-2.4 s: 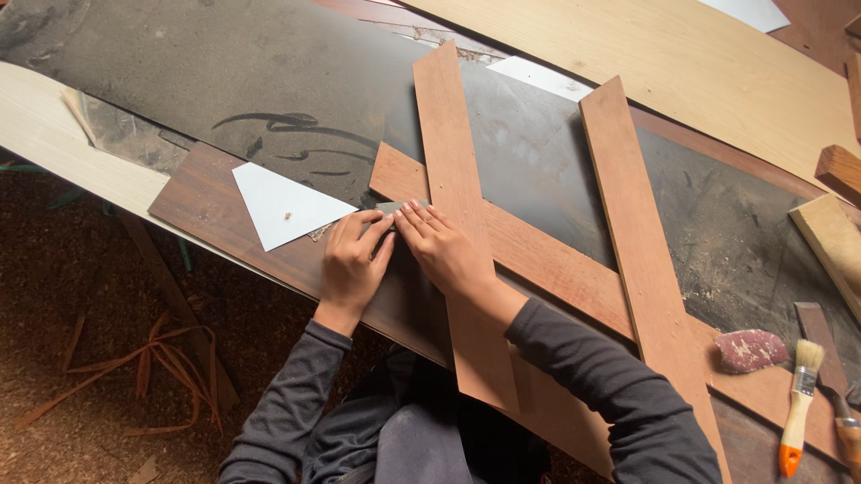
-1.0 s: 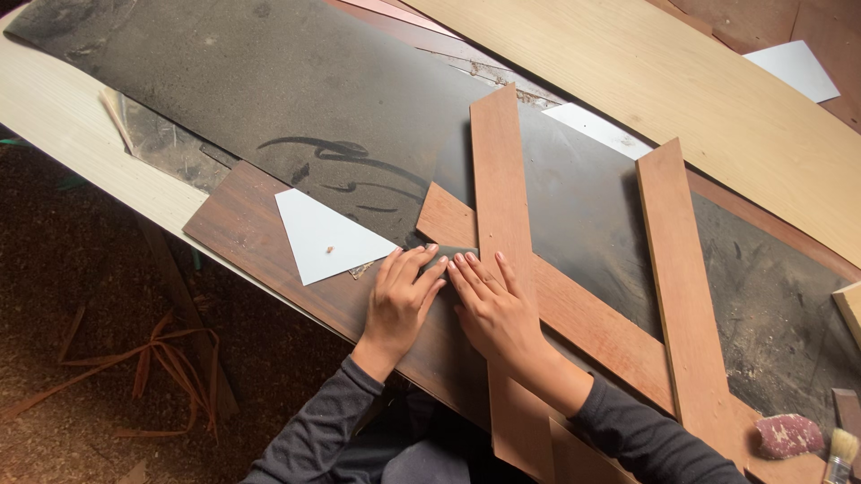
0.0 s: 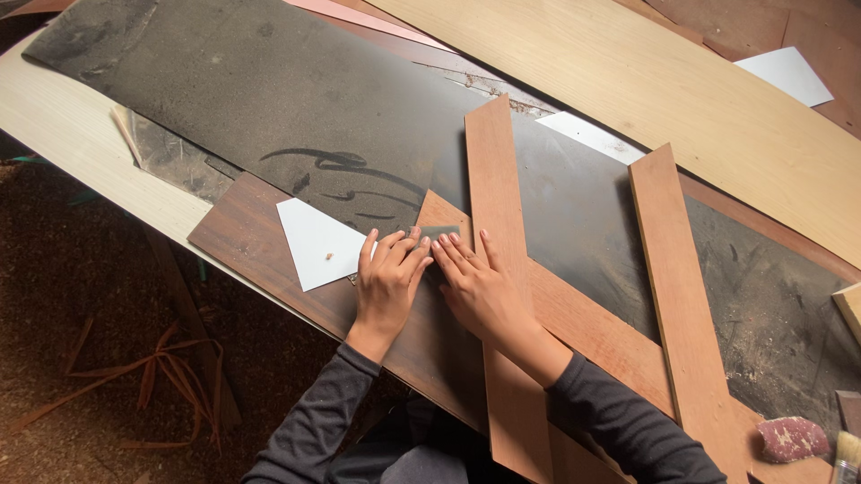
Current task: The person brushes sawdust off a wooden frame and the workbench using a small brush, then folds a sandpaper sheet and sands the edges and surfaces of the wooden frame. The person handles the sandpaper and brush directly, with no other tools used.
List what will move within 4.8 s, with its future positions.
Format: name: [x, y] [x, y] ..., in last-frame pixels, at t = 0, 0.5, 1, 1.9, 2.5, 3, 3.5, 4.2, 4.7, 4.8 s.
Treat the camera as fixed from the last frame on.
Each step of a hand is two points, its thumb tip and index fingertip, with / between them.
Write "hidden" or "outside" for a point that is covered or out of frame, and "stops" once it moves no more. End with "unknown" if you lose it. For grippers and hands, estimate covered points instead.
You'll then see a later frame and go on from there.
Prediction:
small folded gray sandpaper: [437, 235] [444, 249] [434, 221] [438, 228] [440, 238] [442, 237] [441, 232] [443, 229] [436, 199] [434, 198]
left hand: [429, 259]/[426, 238] [436, 272]/[437, 256] [426, 251]/[428, 230] [432, 249]/[431, 232] [431, 252]/[432, 238] [434, 252]/[432, 240] [432, 245]/[432, 238] [440, 244]/[432, 228] [428, 210]/[425, 205] [427, 212]/[425, 205]
right hand: [446, 290]/[439, 245] [457, 291]/[449, 253] [445, 251]/[438, 226] [452, 250]/[444, 232] [451, 255]/[450, 246] [453, 257]/[449, 244] [452, 253]/[447, 237] [457, 252]/[453, 237] [451, 219]/[444, 206] [450, 218]/[445, 211]

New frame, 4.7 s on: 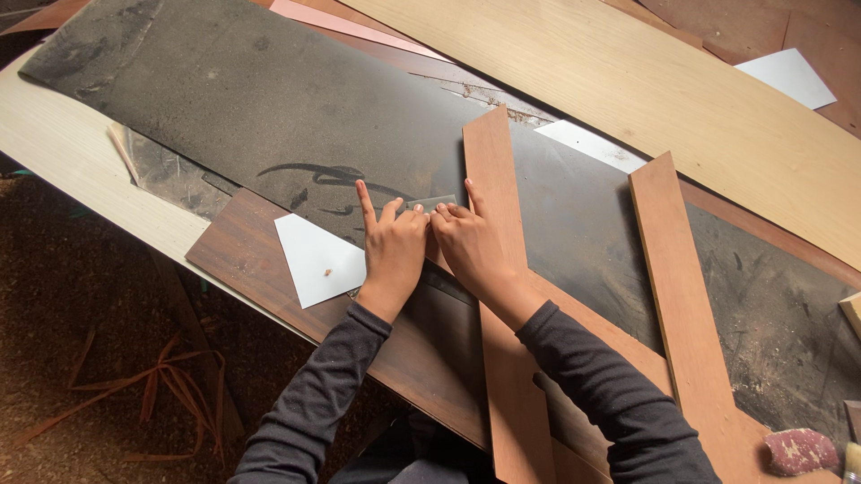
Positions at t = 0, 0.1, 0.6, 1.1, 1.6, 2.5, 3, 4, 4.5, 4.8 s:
small folded gray sandpaper: [430, 206] [428, 204] [433, 208] [435, 213] [436, 219] [427, 203] [433, 221] [440, 228] [437, 229] [442, 255]
left hand: [423, 217]/[420, 211] [422, 219]/[420, 211] [424, 223]/[424, 210] [425, 231]/[425, 217] [431, 245]/[430, 229] [420, 218]/[422, 207] [428, 243]/[430, 225] [439, 248]/[437, 231] [436, 250]/[431, 233] [442, 275]/[438, 261]
right hand: [445, 225]/[438, 212] [445, 224]/[440, 217] [447, 231]/[440, 216] [438, 245]/[440, 223] [442, 250]/[441, 226] [437, 232]/[428, 204] [442, 248]/[434, 224] [454, 254]/[445, 232] [440, 263]/[437, 234] [453, 288]/[450, 261]

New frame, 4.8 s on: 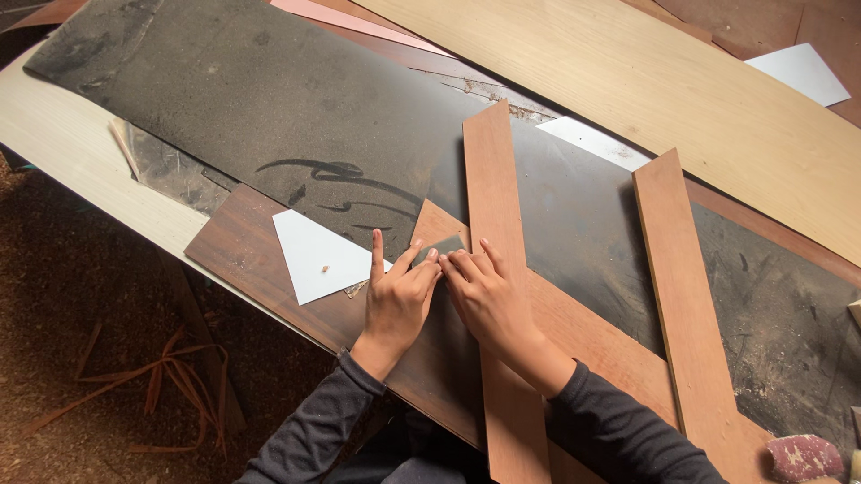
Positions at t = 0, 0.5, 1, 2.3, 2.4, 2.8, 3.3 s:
small folded gray sandpaper: [439, 250] [437, 218] [444, 261] [439, 220] [439, 216] [445, 259] [425, 213]
left hand: [438, 270]/[435, 256] [431, 232]/[431, 217] [439, 280]/[441, 271] [431, 238]/[430, 221] [433, 235]/[430, 221] [435, 280]/[437, 266] [420, 232]/[416, 213]
right hand: [450, 283]/[447, 256] [435, 263]/[440, 222] [446, 312]/[453, 264] [431, 279]/[444, 226] [429, 273]/[443, 221] [439, 320]/[450, 265] [418, 271]/[431, 217]

